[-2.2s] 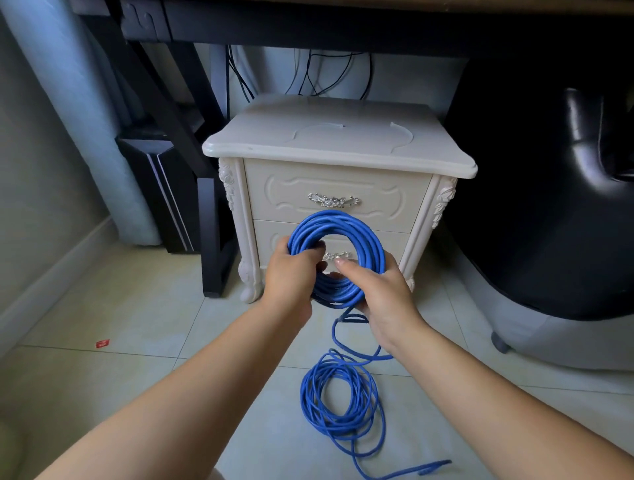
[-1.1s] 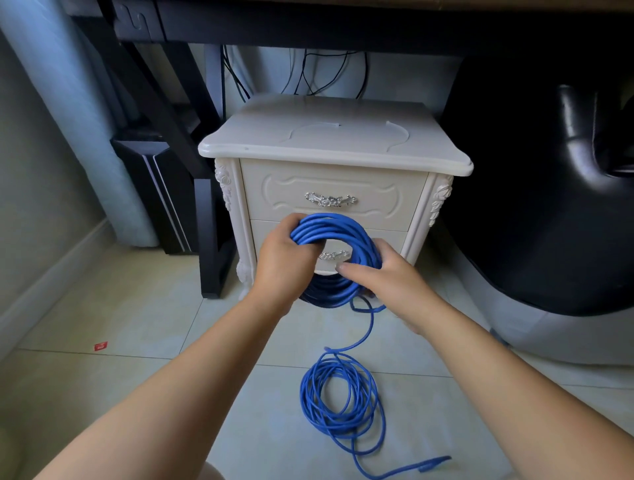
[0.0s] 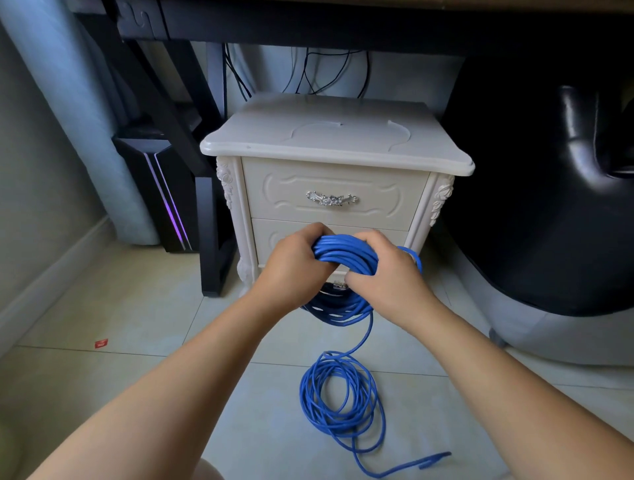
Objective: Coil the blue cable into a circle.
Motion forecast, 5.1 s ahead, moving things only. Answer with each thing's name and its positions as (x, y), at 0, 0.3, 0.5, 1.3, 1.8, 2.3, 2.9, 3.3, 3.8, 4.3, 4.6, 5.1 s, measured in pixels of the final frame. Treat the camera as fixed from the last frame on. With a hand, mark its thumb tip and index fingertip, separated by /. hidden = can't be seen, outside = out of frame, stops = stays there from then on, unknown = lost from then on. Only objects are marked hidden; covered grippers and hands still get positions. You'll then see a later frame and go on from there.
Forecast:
blue cable: (342, 276) (335, 247) (344, 251) (354, 268) (370, 248) (350, 254) (335, 280) (332, 259) (324, 249) (337, 249) (352, 253) (340, 282)
left hand: (332, 252)/(337, 246) (319, 229)/(319, 229) (330, 238)/(328, 239) (321, 222)/(340, 240) (315, 235)/(338, 238) (335, 252)/(342, 242) (322, 265)/(327, 256) (314, 251)/(315, 240) (301, 241)/(302, 231) (317, 248)/(320, 236) (341, 251)/(330, 228) (330, 271)/(350, 240)
right hand: (346, 270)/(347, 241) (336, 263)/(349, 249) (344, 258)/(356, 248) (372, 273)/(366, 253) (383, 262)/(386, 264) (357, 248)/(358, 244) (376, 226)/(377, 244) (373, 232)/(354, 240) (366, 224)/(341, 235) (344, 264)/(348, 254) (365, 259)/(371, 245) (346, 272)/(347, 242)

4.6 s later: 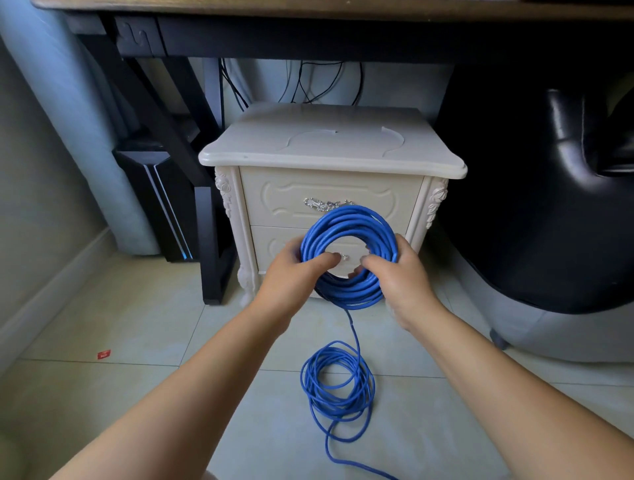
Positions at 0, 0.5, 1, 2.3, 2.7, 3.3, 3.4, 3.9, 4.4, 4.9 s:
blue cable: (349, 257) (337, 286) (324, 263) (340, 280) (333, 256) (348, 264) (347, 273) (343, 283) (330, 253) (339, 274)
left hand: (338, 256)/(326, 234) (328, 275)/(346, 244) (309, 245)/(310, 232) (326, 267)/(338, 248) (318, 233)/(317, 229) (342, 254)/(328, 234) (339, 268)/(332, 219) (325, 263)/(333, 248) (316, 243)/(312, 237) (332, 268)/(323, 210)
right hand: (361, 263)/(367, 249) (343, 276)/(343, 247) (326, 270)/(339, 252) (348, 272)/(346, 248) (336, 257)/(350, 237) (357, 270)/(359, 243) (355, 275)/(353, 248) (344, 276)/(350, 238) (328, 266)/(348, 243) (353, 274)/(350, 250)

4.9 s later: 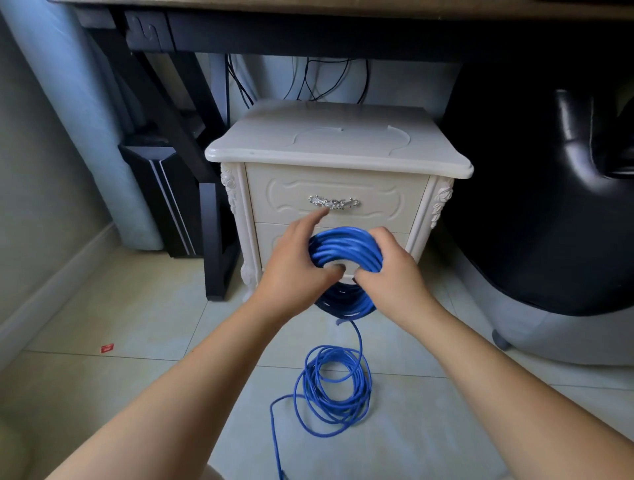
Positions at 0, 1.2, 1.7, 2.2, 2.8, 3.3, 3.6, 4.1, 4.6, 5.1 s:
blue cable: (345, 271) (354, 260) (348, 277) (342, 251) (350, 267) (349, 267) (337, 251) (355, 258) (354, 272) (340, 242)
left hand: (338, 265)/(329, 207) (347, 257)/(323, 221) (334, 260)/(340, 249) (326, 238)/(324, 235) (340, 268)/(341, 212) (334, 250)/(337, 232) (324, 232)/(316, 226) (349, 254)/(324, 213) (347, 261)/(350, 244) (327, 232)/(325, 225)
right hand: (358, 271)/(356, 247) (369, 262)/(374, 247) (353, 267)/(357, 236) (338, 266)/(354, 242) (360, 271)/(358, 241) (347, 265)/(357, 232) (334, 272)/(356, 241) (370, 264)/(375, 237) (361, 267)/(361, 225) (342, 259)/(355, 245)

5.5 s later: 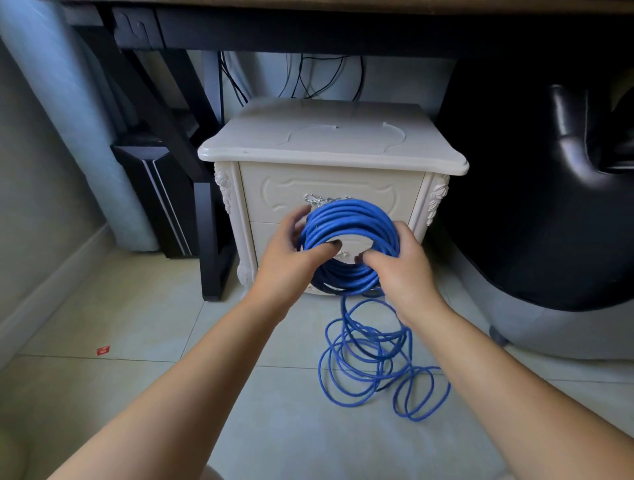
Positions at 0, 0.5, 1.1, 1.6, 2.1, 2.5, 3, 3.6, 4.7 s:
blue cable: (350, 247) (347, 273) (336, 247) (350, 256) (344, 269) (334, 254) (345, 261) (344, 274) (345, 270)
left hand: (337, 245)/(319, 207) (335, 260)/(335, 251) (319, 231)/(317, 232) (342, 249)/(320, 208) (341, 253)/(329, 235) (323, 239)/(314, 237) (343, 258)/(319, 209) (333, 263)/(335, 244) (332, 272)/(340, 221)
right hand: (363, 257)/(369, 240) (357, 269)/(350, 240) (329, 264)/(350, 241) (356, 265)/(363, 234) (349, 264)/(353, 223) (333, 269)/(355, 242) (363, 266)/(357, 228) (340, 260)/(350, 218) (365, 271)/(342, 238)

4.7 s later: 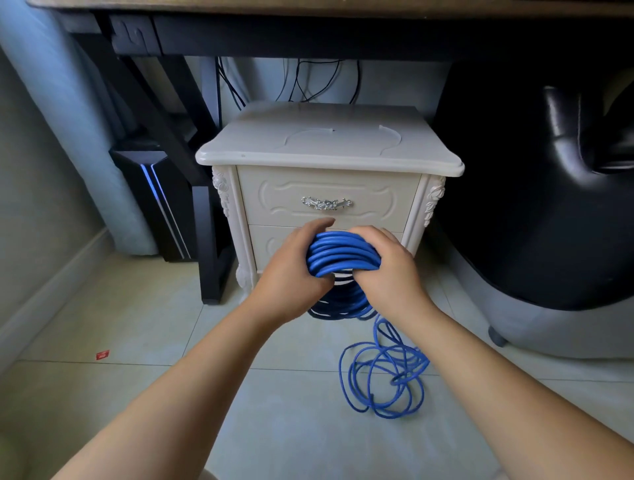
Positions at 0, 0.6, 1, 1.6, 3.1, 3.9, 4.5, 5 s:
blue cable: (342, 272) (340, 267) (341, 251) (339, 285) (337, 270) (330, 255) (383, 231) (389, 224)
left hand: (328, 274)/(336, 223) (328, 258)/(325, 247) (331, 253)/(331, 256) (333, 278)/(345, 235) (335, 262)/(317, 214) (318, 258)/(310, 248) (354, 285)/(354, 271) (335, 270)/(341, 261)
right hand: (362, 272)/(339, 240) (340, 247)/(359, 217) (342, 255)/(361, 233) (343, 287)/(335, 242) (353, 266)/(354, 237) (335, 254)/(345, 243) (386, 242)/(386, 230) (392, 236)/(394, 224)

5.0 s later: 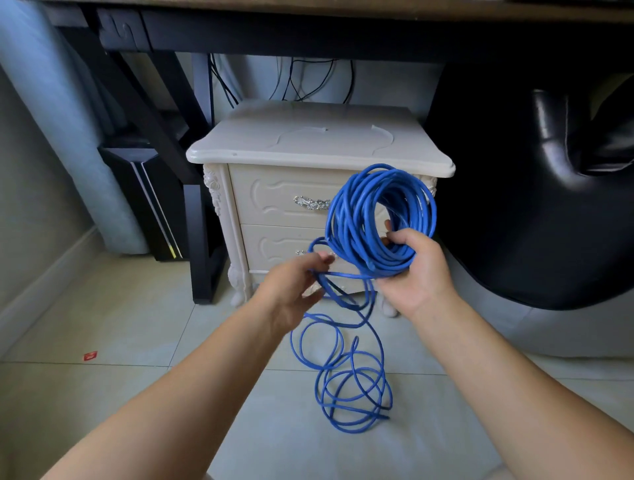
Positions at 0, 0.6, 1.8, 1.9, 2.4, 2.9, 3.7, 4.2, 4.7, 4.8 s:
blue cable: (379, 224) (402, 225) (333, 259) (332, 257) (341, 249) (332, 281) (328, 248) (349, 252) (368, 232) (370, 231)
left hand: (325, 270)/(332, 261) (288, 265)/(287, 253) (317, 242)/(316, 236) (313, 240)/(310, 235) (334, 245)/(329, 248) (327, 277)/(330, 241) (316, 239)/(311, 232) (330, 213)/(335, 225) (334, 261)/(339, 254) (336, 254)/(339, 254)
right hand: (382, 236)/(385, 223) (407, 238)/(410, 227) (336, 253)/(342, 231) (336, 251)/(342, 233) (348, 258)/(357, 240) (335, 283)/(329, 243) (335, 254)/(340, 240) (370, 259)/(363, 240) (383, 244)/(372, 229) (382, 241)/(368, 224)

